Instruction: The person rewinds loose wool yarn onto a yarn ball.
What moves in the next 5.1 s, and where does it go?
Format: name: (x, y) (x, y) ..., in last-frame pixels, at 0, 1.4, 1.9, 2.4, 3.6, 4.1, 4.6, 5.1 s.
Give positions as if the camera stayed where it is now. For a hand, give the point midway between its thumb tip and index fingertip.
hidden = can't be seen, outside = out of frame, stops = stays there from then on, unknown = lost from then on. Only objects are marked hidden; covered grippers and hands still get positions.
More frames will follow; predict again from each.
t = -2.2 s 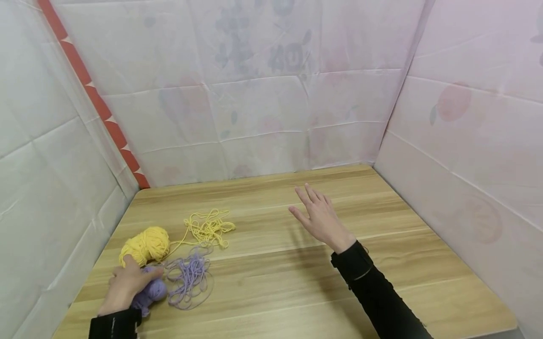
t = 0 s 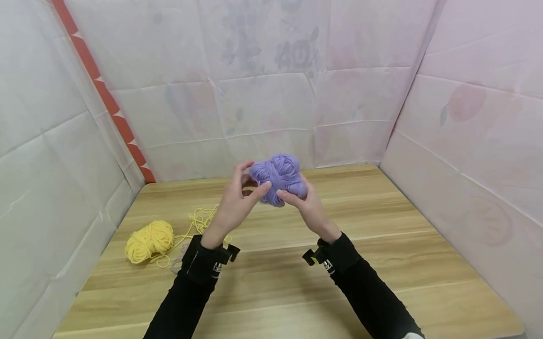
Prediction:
purple yarn ball: (277, 179) (249, 171) (243, 171) (246, 185) (239, 174) (234, 173) (250, 190) (263, 212)
left hand: (269, 173) (243, 172) (235, 172) (239, 180) (233, 177) (232, 177) (253, 191) (264, 213)
right hand: (286, 180) (277, 198) (275, 200) (285, 191) (276, 195) (271, 201) (286, 200) (289, 194)

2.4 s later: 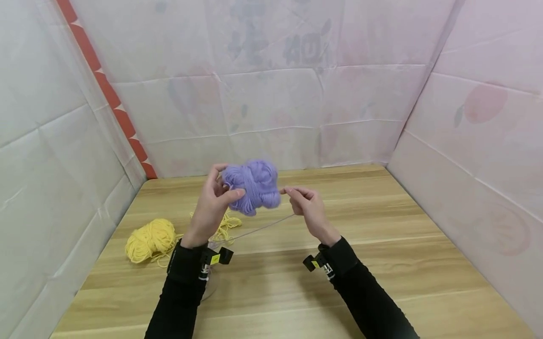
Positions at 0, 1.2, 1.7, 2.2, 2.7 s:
purple yarn ball: (252, 186) (245, 175) (239, 173) (256, 191) (270, 215)
left hand: (245, 181) (239, 178) (238, 177) (258, 192) (270, 216)
right hand: (293, 193) (283, 196) (278, 203) (294, 204) (297, 196)

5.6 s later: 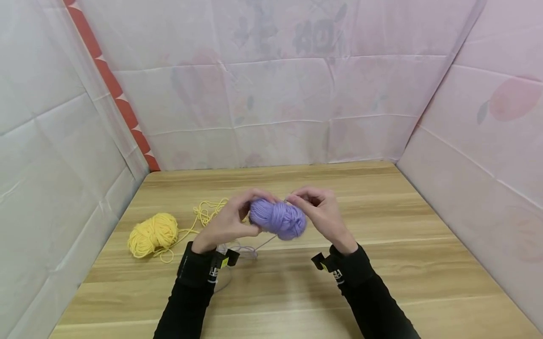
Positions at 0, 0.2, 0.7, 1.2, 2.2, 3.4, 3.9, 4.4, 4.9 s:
purple yarn ball: (277, 218) (275, 212) (263, 188) (247, 174) (273, 203) (278, 206) (261, 182) (250, 176) (261, 188)
left hand: (274, 218) (272, 213) (257, 190) (244, 178) (276, 205) (275, 205) (257, 185) (250, 179) (264, 191)
right hand: (298, 201) (296, 201) (292, 206) (289, 205) (311, 199) (302, 205) (292, 207) (293, 212) (304, 208)

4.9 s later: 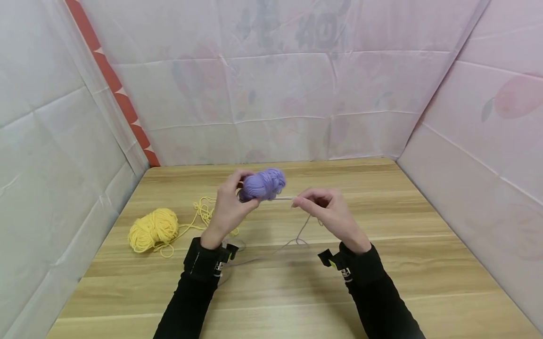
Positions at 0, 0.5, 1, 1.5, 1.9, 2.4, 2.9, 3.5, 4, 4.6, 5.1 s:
purple yarn ball: (262, 185) (277, 207) (283, 214) (279, 207) (261, 180) (246, 169) (254, 180) (278, 211) (281, 213) (272, 195) (258, 176)
left hand: (265, 188) (280, 208) (281, 215) (274, 206) (255, 181) (244, 172) (255, 181) (281, 210) (278, 210) (268, 192) (255, 178)
right hand: (305, 205) (309, 199) (303, 199) (301, 202) (291, 205) (290, 208) (302, 205) (311, 196) (301, 199) (300, 210) (291, 209)

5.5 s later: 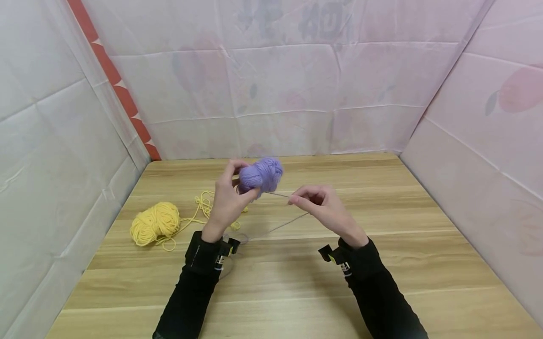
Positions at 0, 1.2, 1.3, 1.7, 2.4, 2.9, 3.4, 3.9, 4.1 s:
purple yarn ball: (260, 176) (283, 210) (281, 208) (273, 190) (261, 177) (271, 194) (284, 213) (258, 183) (237, 166)
left hand: (262, 179) (278, 207) (277, 205) (266, 189) (261, 180) (274, 197) (282, 212) (250, 186) (229, 172)

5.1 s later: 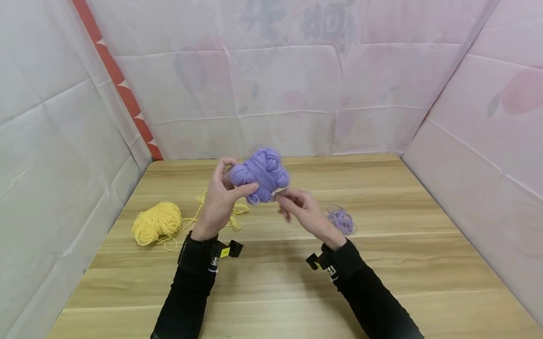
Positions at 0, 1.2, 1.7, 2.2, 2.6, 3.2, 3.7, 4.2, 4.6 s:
purple yarn ball: (260, 175) (286, 223) (275, 201) (257, 175) (268, 184) (286, 220) (277, 204) (275, 183) (273, 171)
left hand: (255, 178) (282, 223) (269, 201) (254, 179) (268, 190) (283, 220) (271, 209) (275, 192) (271, 184)
right hand: (283, 201) (305, 207) (302, 210) (292, 214) (301, 212) (305, 207) (308, 196) (309, 190) (293, 203)

